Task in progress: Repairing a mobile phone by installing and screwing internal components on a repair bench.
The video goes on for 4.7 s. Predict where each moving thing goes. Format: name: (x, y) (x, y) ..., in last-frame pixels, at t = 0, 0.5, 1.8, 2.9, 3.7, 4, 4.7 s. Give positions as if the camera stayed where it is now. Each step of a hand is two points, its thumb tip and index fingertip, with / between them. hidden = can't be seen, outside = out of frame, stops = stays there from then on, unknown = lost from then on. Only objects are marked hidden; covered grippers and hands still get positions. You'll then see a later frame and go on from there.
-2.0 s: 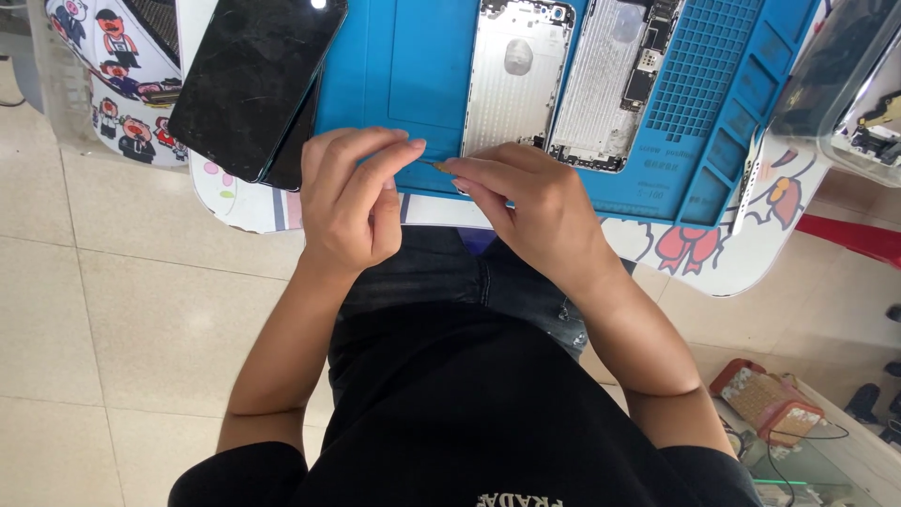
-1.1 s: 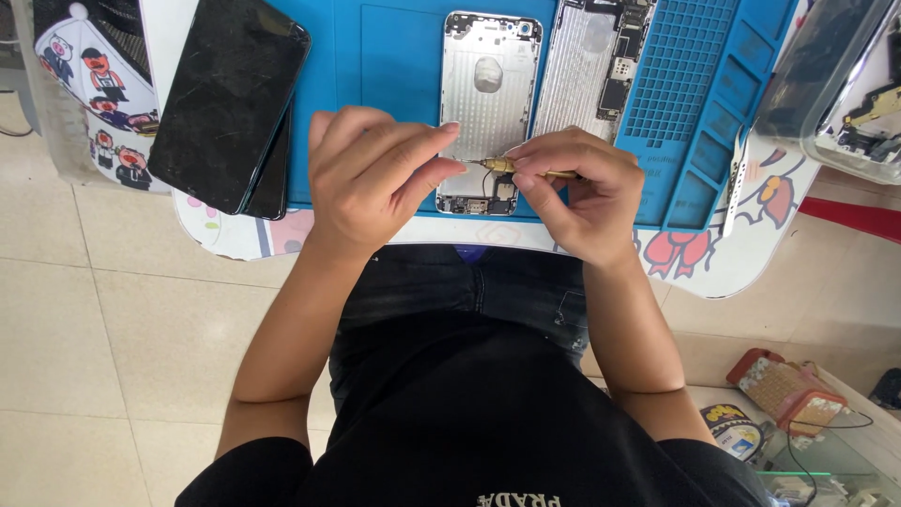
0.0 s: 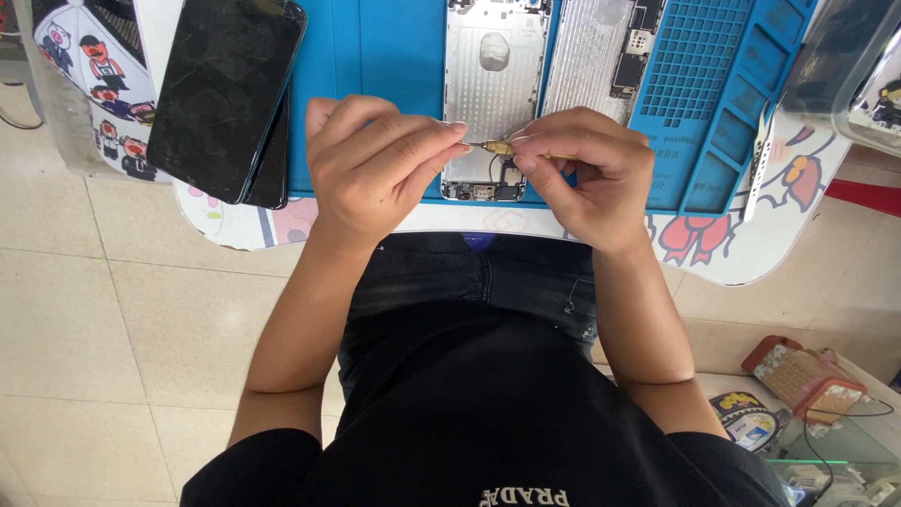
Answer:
left hand: (473, 149)/(460, 129) (475, 152)/(459, 129) (473, 150)/(455, 131) (466, 143)/(453, 142) (463, 143)/(451, 149) stops

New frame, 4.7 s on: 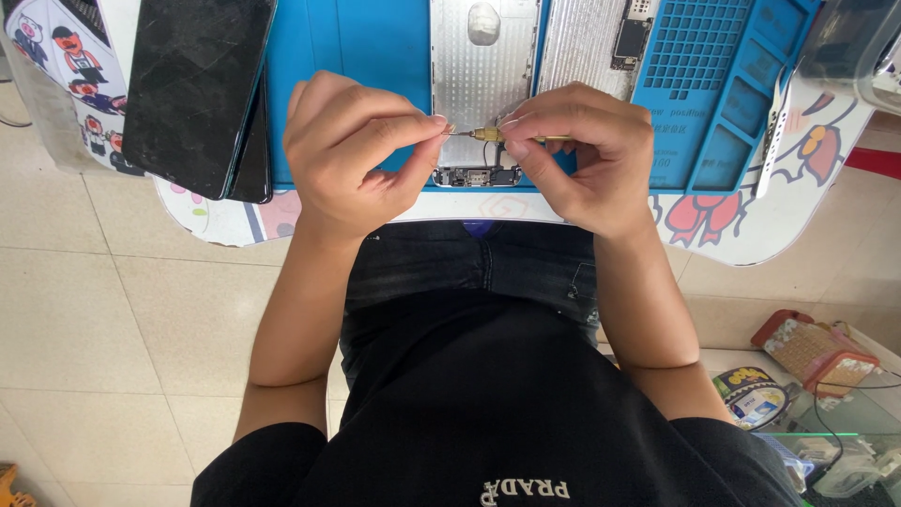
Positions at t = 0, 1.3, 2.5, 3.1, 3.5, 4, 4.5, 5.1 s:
gold precision screwdriver: (510, 137) (555, 135) (563, 185) (554, 195) (546, 193) (539, 207) (527, 217) hidden
left hand: (448, 125)/(437, 128) (424, 140)/(428, 114) (426, 138)/(439, 129) (431, 139)/(444, 130) (430, 138)/(444, 130) (433, 143)/(446, 135) (432, 158)/(459, 152) (444, 156)/(459, 154)
right hand: (513, 140)/(513, 131) (588, 134)/(591, 129) (533, 189)/(545, 165) (510, 189)/(530, 179) (503, 185)/(523, 175) (483, 192)/(508, 185) (476, 208)/(502, 194) (500, 187)/(507, 187)

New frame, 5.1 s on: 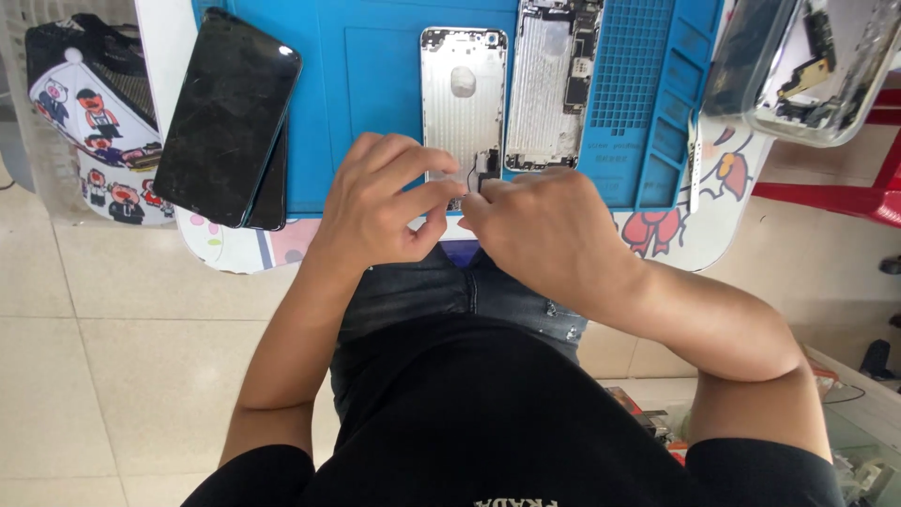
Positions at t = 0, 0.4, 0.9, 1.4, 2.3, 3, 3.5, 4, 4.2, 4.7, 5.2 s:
gold precision screwdriver: hidden hidden hidden hidden (485, 203) (446, 216) (488, 190) (451, 223) (443, 223) (542, 173) (546, 191)
left hand: (438, 195)/(452, 193) (437, 199)/(447, 194) (437, 199)/(452, 196) (437, 199)/(453, 198) (431, 199)/(458, 191) (348, 192)/(337, 156) (348, 190)/(361, 153) (362, 187)/(403, 135) (369, 185)/(403, 135) (425, 183)/(420, 140) (475, 191)/(467, 144)
right hand: (487, 217)/(493, 217) (478, 232)/(483, 196) (498, 224)/(489, 206) (481, 217)/(497, 222) (476, 218)/(514, 225) (433, 220)/(431, 208) (472, 190)/(470, 176) (440, 227)/(435, 213) (433, 230)/(429, 212) (537, 168)/(535, 158) (539, 183)/(539, 181)

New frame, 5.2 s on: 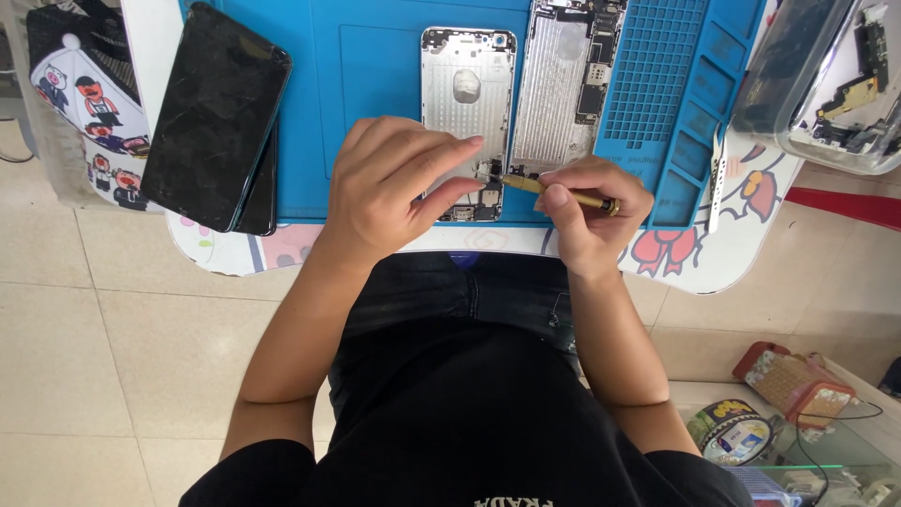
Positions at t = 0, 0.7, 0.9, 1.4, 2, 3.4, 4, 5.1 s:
gold precision screwdriver: (560, 193) (565, 202) (573, 198) (559, 205) (554, 201) (560, 199) (563, 198) (512, 224)
left hand: (484, 191)/(477, 141) (477, 181)/(462, 176) (476, 179)/(460, 179) (475, 173)/(451, 188) (473, 173)/(445, 194) (475, 180)/(456, 190) (482, 190)/(458, 185) (434, 172)/(460, 160)
right hand: (553, 184)/(553, 182) (544, 200)/(554, 191) (568, 193)/(565, 187) (542, 206)/(550, 193) (538, 206)/(545, 190) (545, 200)/(551, 185) (549, 199)/(552, 183) (473, 232)/(497, 208)

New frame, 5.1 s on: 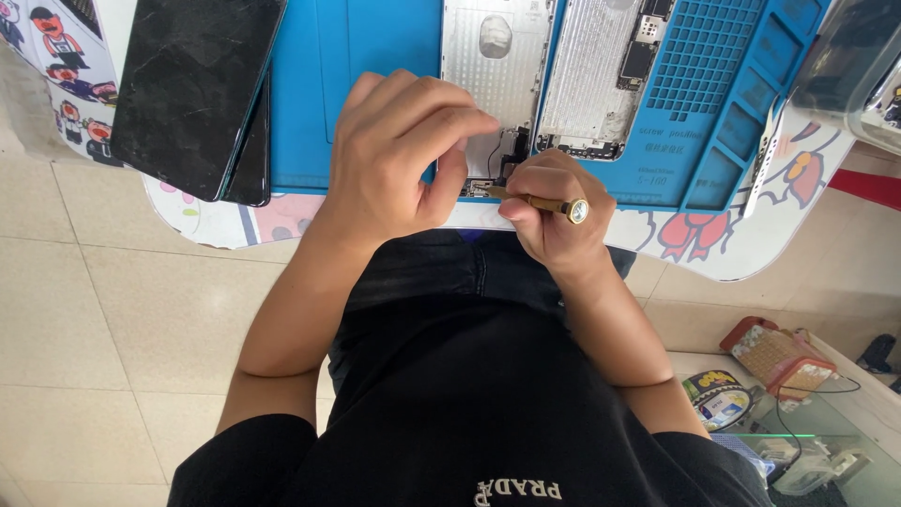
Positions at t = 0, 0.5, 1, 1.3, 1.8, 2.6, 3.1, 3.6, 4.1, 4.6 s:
gold precision screwdriver: (538, 201) (530, 219) hidden hidden hidden hidden (515, 202) (734, 119) (692, 92) (669, 105)
left hand: (454, 139)/(485, 127) (458, 140)/(486, 128) (463, 138)/(491, 131) (465, 137)/(497, 129) (470, 140)/(495, 132) (471, 139)/(497, 137) (471, 134)/(498, 133) (476, 127)/(499, 128) (479, 119)/(502, 117) (483, 120)/(505, 118)
right hand: (494, 210)/(521, 183) (468, 219)/(499, 191) (485, 226)/(510, 220) (519, 214)/(530, 213) (472, 232)/(515, 237) (499, 221)/(513, 234) (502, 223)/(550, 228) (698, 166)/(724, 123) (643, 144)/(676, 98) (688, 171)/(706, 143)

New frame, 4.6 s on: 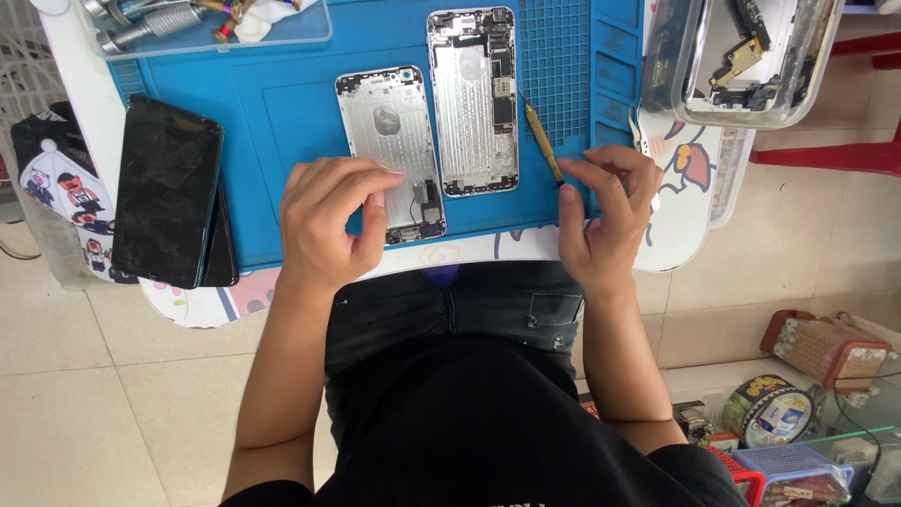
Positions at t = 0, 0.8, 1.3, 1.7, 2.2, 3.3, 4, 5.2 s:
gold precision screwdriver: (542, 141) (542, 141) (542, 141) (542, 141) (542, 141) (582, 100) (547, 14) (587, 56)
silver phone housing without logic board: (391, 155) (391, 155) (391, 155) (391, 155) (391, 155) (388, 149) (374, 158) (354, 138)
left hand: (377, 188)/(392, 183) (397, 218)/(407, 192) (420, 225)/(405, 226) (436, 240)/(435, 227) (413, 248)/(422, 236) (364, 78)/(392, 42) (454, 189)/(442, 11) (489, 221)/(494, 19)
right hand: (567, 189)/(567, 164) (507, 190)/(497, 176) (498, 195)/(491, 185) (494, 197)/(488, 190) (498, 200)/(494, 190) (595, 117)/(584, 85) (546, 27)/outside (577, 45)/(567, 57)

